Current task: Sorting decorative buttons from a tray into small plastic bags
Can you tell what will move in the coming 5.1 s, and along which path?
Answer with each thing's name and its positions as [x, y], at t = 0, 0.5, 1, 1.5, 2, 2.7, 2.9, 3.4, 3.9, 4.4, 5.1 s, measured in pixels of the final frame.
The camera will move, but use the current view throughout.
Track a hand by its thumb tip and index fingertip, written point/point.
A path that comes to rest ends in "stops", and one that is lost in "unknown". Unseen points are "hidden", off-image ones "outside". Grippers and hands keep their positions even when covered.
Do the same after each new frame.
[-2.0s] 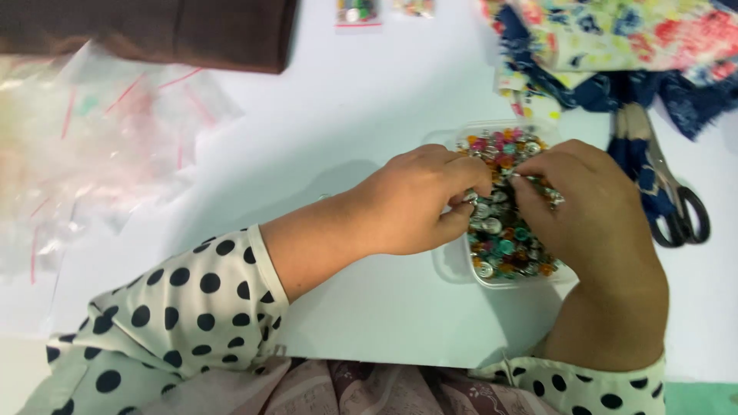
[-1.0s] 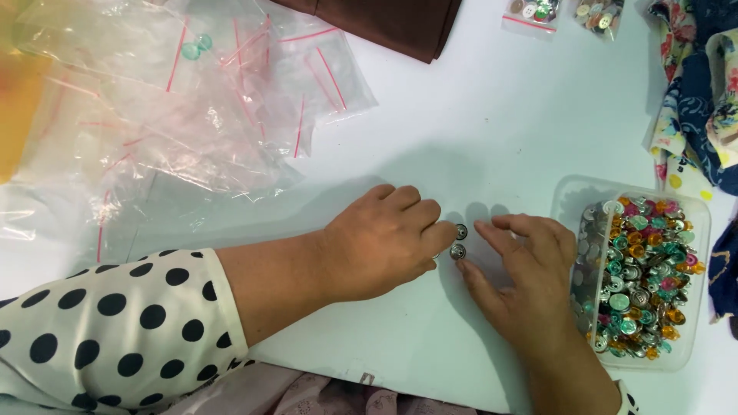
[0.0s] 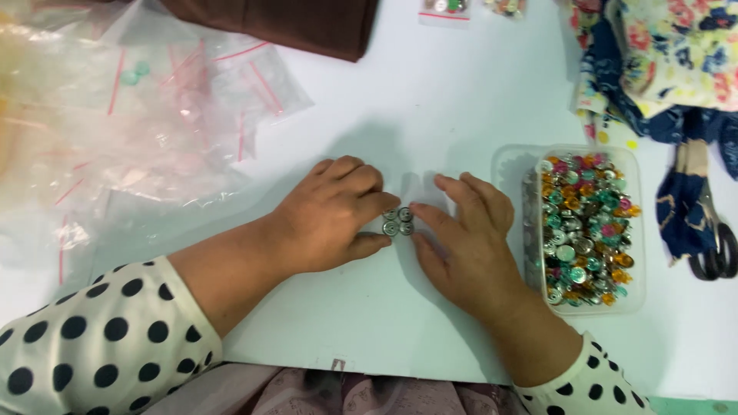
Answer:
round silver button: hidden hidden hidden hidden hidden [398, 211] [389, 200] [379, 214] stops
left hand: [388, 243]/[394, 202] [443, 245]/[455, 229] [573, 215]/[581, 207] [571, 204]/[573, 199] [582, 215]/[580, 203] [400, 221]/[397, 210] [387, 206]/[386, 199] [378, 218]/[371, 208] [377, 236]/[377, 211] [404, 229]/[408, 200] [571, 217]/[575, 229]
right hand: [420, 234]/[416, 212] [617, 217]/[611, 198] [600, 215]/[608, 204] [606, 209]/[617, 210] [622, 205]/[633, 207] [433, 259]/[432, 258] [418, 222]/[421, 222] [425, 212]/[429, 215] [434, 225]/[427, 209] [435, 252]/[435, 233] [600, 260]/[598, 244]

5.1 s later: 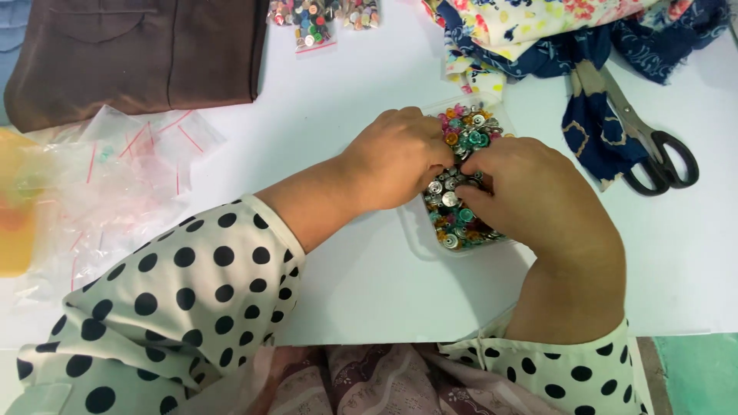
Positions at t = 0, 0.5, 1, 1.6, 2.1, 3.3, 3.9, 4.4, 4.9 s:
round silver button: hidden hidden [338, 192] hidden hidden [277, 225] hidden hidden [281, 223]
left hand: [430, 162]/[438, 172] [431, 164]/[443, 164] [332, 195]/[333, 189] [259, 227]/[257, 238] [249, 210]/[245, 230] [286, 229]/[278, 202] [287, 225]/[280, 201] [293, 223]/[278, 204] [287, 232]/[276, 203]
right hand: [464, 192]/[466, 180] [476, 184]/[475, 194] [426, 171]/[426, 166] [312, 217]/[320, 222] [308, 222]/[309, 197] [307, 224]/[305, 194] [303, 223]/[298, 201] [302, 220]/[300, 203] [319, 220]/[309, 202]

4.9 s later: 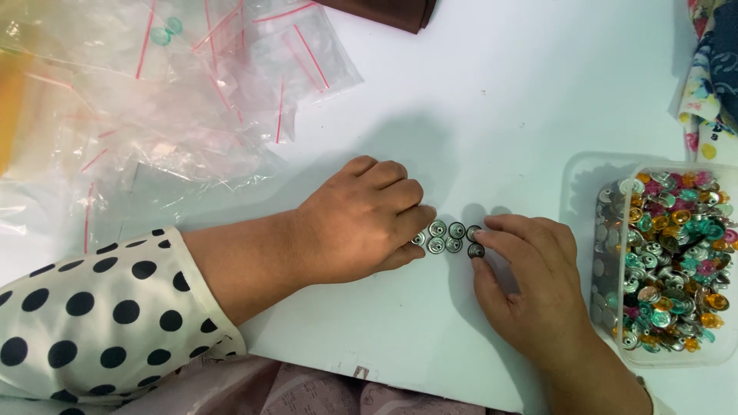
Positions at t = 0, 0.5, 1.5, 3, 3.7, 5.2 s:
left hand: [419, 249]/[424, 212] [426, 247]/[421, 209] [423, 253]/[450, 232] [660, 297]/[664, 298] [626, 246]/[631, 256] [401, 229]/[398, 227]
right hand: [476, 257]/[478, 234] [478, 252]/[478, 239] [483, 249]/[481, 240] [639, 302]/[661, 297] outside [490, 249]/[503, 256]

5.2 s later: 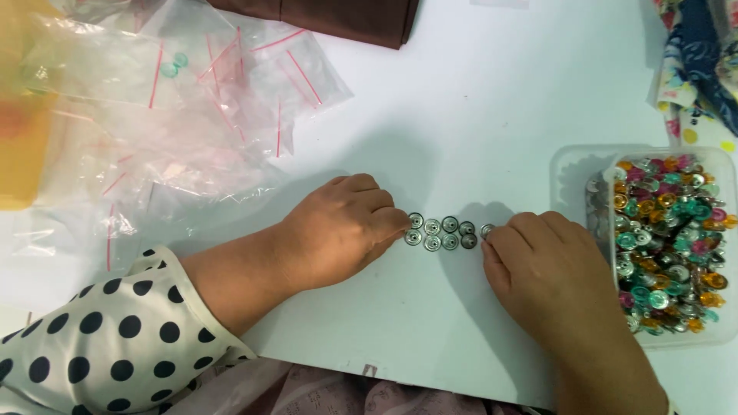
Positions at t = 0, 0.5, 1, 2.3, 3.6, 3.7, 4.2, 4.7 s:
small clear zip bag with red strip: hidden hidden hidden hidden hidden hidden [209, 130] [398, 148]
left hand: [401, 227]/[398, 225] [382, 238]/[402, 218] [385, 227]/[381, 231] [400, 260]/[412, 214] [267, 394]/[254, 348] [276, 388]/[257, 345] [172, 308]/[224, 256] [373, 150]/[379, 149]
right hand: [486, 240]/[498, 246] [484, 242]/[482, 207] [483, 244]/[477, 212] [444, 261]/[448, 213] [269, 231]/[265, 207] [244, 177]/[232, 148] [239, 135]/[227, 146] [398, 229]/[388, 239]

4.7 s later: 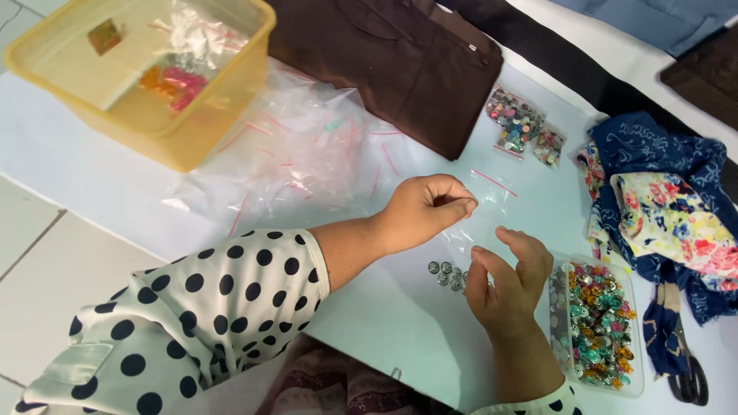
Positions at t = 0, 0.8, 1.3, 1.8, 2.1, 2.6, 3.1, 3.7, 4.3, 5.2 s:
small clear zip bag with red strip: [482, 210] [485, 253] [487, 263] [491, 251] [489, 245] [476, 261] [470, 258] [468, 261] [469, 264] [459, 253]
left hand: [467, 208]/[470, 208] [467, 248]/[466, 247] [469, 257]/[471, 251] [470, 238]/[475, 237] [469, 232]/[480, 215] [474, 278]/[500, 238] [470, 275]/[495, 231] [465, 277]/[494, 236] [471, 274]/[493, 239] [467, 278]/[480, 231]
right hand: [481, 249]/[475, 254] [499, 260]/[502, 256] [493, 269]/[500, 271] [510, 258]/[514, 266] [505, 258]/[505, 266] [479, 265]/[476, 267] [495, 264]/[482, 256] [483, 270]/[479, 255] [476, 271]/[483, 255] [498, 287]/[494, 281]

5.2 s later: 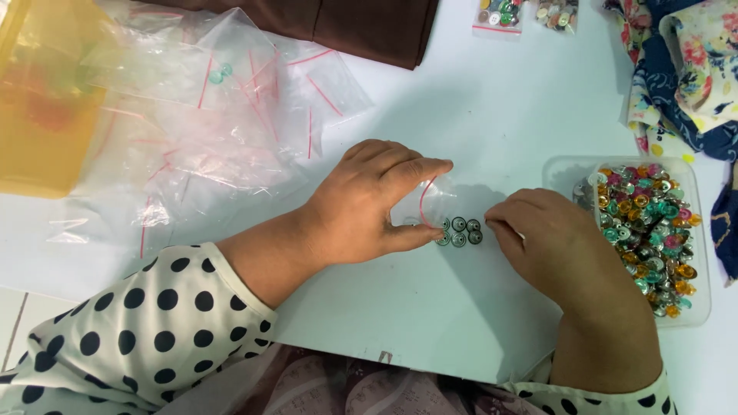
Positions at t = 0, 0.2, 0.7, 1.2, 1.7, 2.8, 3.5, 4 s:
small clear zip bag with red strip: [422, 204] [426, 212] [419, 197] [421, 211] [420, 219] [424, 206] [424, 227] [407, 181]
left hand: [441, 233]/[444, 168] [443, 246]/[451, 179] [444, 240]/[447, 165] [442, 248]/[450, 178] [439, 250]/[449, 186] [435, 243]/[445, 178] [436, 258]/[453, 194] [433, 221]/[431, 147]
right hand: [494, 226]/[488, 218] [492, 222]/[493, 221] [482, 237]/[482, 224] [473, 240]/[471, 220] [491, 223]/[489, 217] [463, 244]/[446, 231] [474, 240]/[470, 235] [456, 240]/[446, 230]

